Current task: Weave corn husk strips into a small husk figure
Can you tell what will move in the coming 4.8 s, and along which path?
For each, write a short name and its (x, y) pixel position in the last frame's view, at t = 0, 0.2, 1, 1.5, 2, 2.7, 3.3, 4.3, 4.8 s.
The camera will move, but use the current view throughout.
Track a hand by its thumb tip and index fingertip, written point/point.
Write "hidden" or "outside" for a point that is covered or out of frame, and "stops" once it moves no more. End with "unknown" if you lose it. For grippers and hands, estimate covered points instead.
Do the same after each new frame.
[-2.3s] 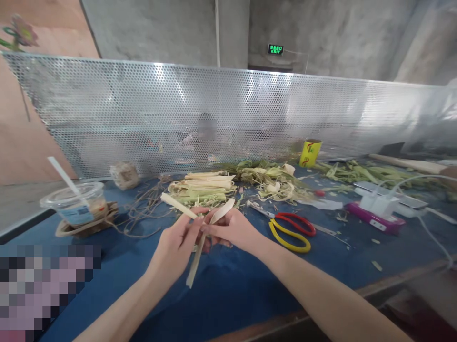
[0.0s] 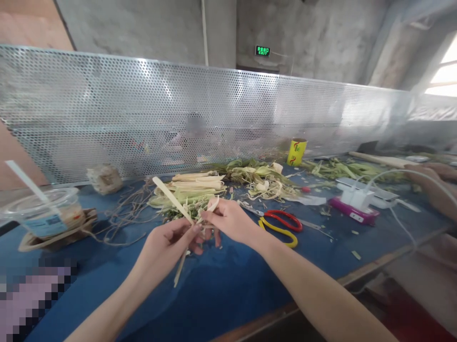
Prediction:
woven pale corn husk strips: (197, 224) (197, 224) (186, 220) (187, 222) (196, 218) (193, 226) (189, 225) (188, 227) (191, 226)
left hand: (203, 227)/(204, 234) (202, 226)/(205, 230) (189, 214)/(197, 213) (189, 216)/(196, 224) (198, 223)/(192, 213) (201, 229)/(200, 222) (187, 216)/(202, 219) (186, 214)/(192, 203) (195, 221)/(203, 221)
right hand: (198, 214)/(208, 222) (200, 210)/(208, 220) (201, 209)/(207, 218) (199, 222)/(199, 223) (196, 221)/(200, 228) (200, 211)/(202, 218) (201, 210)/(202, 215) (192, 235)/(195, 234) (197, 222)/(205, 224)

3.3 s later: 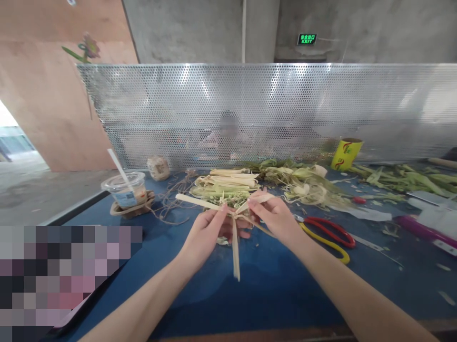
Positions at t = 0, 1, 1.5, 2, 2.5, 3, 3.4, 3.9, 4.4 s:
woven pale corn husk strips: (233, 215) (232, 217) (235, 216) (243, 223) (227, 209) (232, 211) (235, 213) (232, 211) (231, 211)
left hand: (233, 206)/(244, 211) (231, 204)/(233, 195) (240, 212)/(244, 214) (252, 225)/(252, 225) (236, 208)/(236, 209) (240, 213)/(239, 210) (241, 216)/(238, 208) (234, 212)/(230, 213) (237, 214)/(235, 210)
right hand: (245, 203)/(245, 208) (237, 224)/(240, 224) (241, 214)/(247, 216) (247, 203)/(252, 215) (240, 228)/(232, 226) (243, 210)/(240, 211) (241, 211)/(238, 207) (245, 216)/(241, 215) (247, 225)/(236, 226)

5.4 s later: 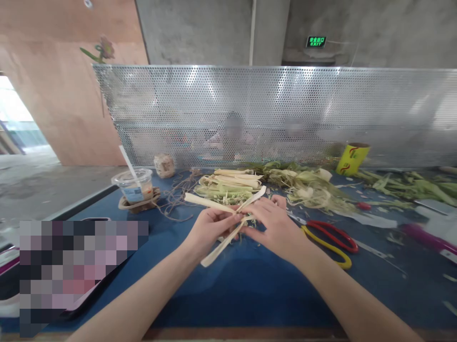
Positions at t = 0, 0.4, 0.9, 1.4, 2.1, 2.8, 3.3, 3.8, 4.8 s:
woven pale corn husk strips: (239, 215) (241, 213) (245, 214) (242, 215) (237, 213) (239, 215) (254, 233) (251, 231) (244, 224)
left hand: (245, 216)/(245, 213) (246, 218)/(246, 211) (249, 221)/(248, 217) (243, 212)/(246, 223) (240, 209)/(238, 216) (247, 218)/(247, 229) (257, 228)/(248, 250) (250, 225)/(246, 240) (243, 213)/(244, 226)
right hand: (241, 227)/(241, 217) (241, 217)/(242, 216) (245, 212)/(249, 210) (247, 217)/(243, 218) (251, 211)/(239, 205) (243, 217)/(240, 219) (250, 212)/(242, 190) (262, 219)/(243, 227) (250, 220)/(246, 223)

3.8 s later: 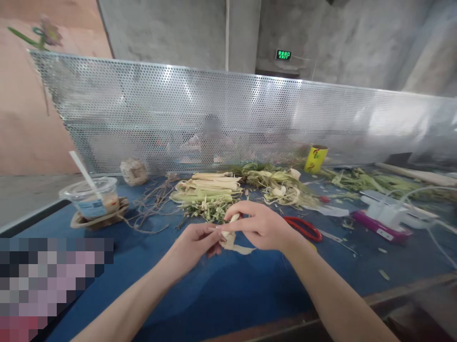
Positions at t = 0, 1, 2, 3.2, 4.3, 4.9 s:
woven pale corn husk strips: (228, 237) (221, 229) (221, 220) (218, 223) (224, 220) (235, 212)
left hand: (227, 230)/(224, 246) (220, 219)/(221, 232) (220, 225)/(224, 220) (221, 231)/(224, 225) (225, 239)/(212, 211) (222, 232)/(215, 224)
right hand: (238, 223)/(220, 234) (227, 225)/(224, 229) (228, 222)/(224, 221) (224, 226)/(219, 232) (217, 241)/(216, 229) (227, 215)/(229, 208)

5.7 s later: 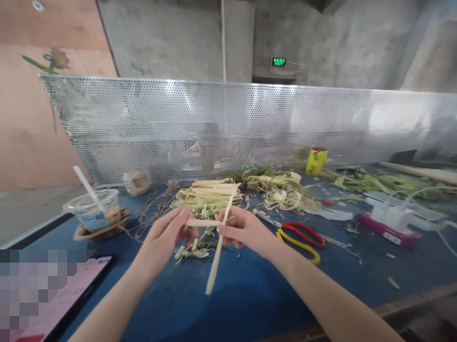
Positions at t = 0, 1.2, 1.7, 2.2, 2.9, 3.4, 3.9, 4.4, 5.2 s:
woven pale corn husk strips: (221, 225) (213, 230) (211, 231) (217, 230) (228, 222) (221, 231) (218, 233) (220, 239) (221, 234)
left hand: (191, 211)/(192, 228) (214, 224)/(220, 229) (212, 224)/(221, 220) (209, 222)/(215, 207) (220, 237)/(211, 208) (220, 235)/(228, 220) (225, 241)/(225, 241) (228, 239)/(225, 246) (221, 241)/(224, 250)
right hand: (217, 229)/(219, 224) (224, 228)/(217, 214) (226, 231)/(220, 216) (213, 233)/(214, 231) (225, 218)/(230, 218) (224, 218)/(214, 209) (221, 225)/(206, 236) (224, 217)/(209, 230) (221, 236)/(216, 226)

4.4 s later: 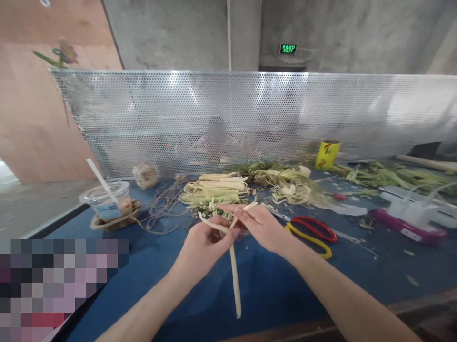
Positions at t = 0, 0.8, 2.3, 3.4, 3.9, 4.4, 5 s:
woven pale corn husk strips: (230, 229) (230, 224) (232, 221) (225, 221) (227, 223) (233, 219) (232, 219)
left hand: (238, 229)/(235, 236) (230, 231)/(234, 240) (234, 226)/(233, 210) (225, 213)/(228, 215) (229, 216)/(232, 207) (237, 229)/(230, 203) (236, 230)/(233, 212)
right hand: (234, 208)/(219, 221) (231, 226)/(225, 216) (235, 226)/(225, 215) (235, 228)/(226, 211) (226, 226)/(226, 227) (228, 220)/(230, 221) (232, 210)/(238, 213)

